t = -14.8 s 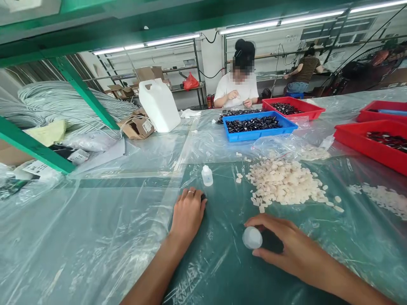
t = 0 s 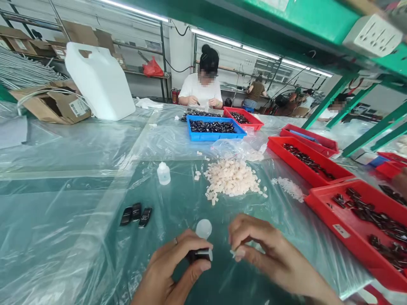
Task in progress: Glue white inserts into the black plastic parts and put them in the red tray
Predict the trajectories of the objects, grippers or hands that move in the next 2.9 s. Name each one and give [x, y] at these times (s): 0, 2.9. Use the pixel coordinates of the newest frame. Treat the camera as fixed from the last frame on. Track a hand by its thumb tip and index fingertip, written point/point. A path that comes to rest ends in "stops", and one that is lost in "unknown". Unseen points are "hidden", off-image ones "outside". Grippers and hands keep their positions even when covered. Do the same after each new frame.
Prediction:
left hand: [207, 255]/[218, 254] [164, 208]/[159, 216]
right hand: [239, 243]/[240, 250] [234, 194]/[229, 188]

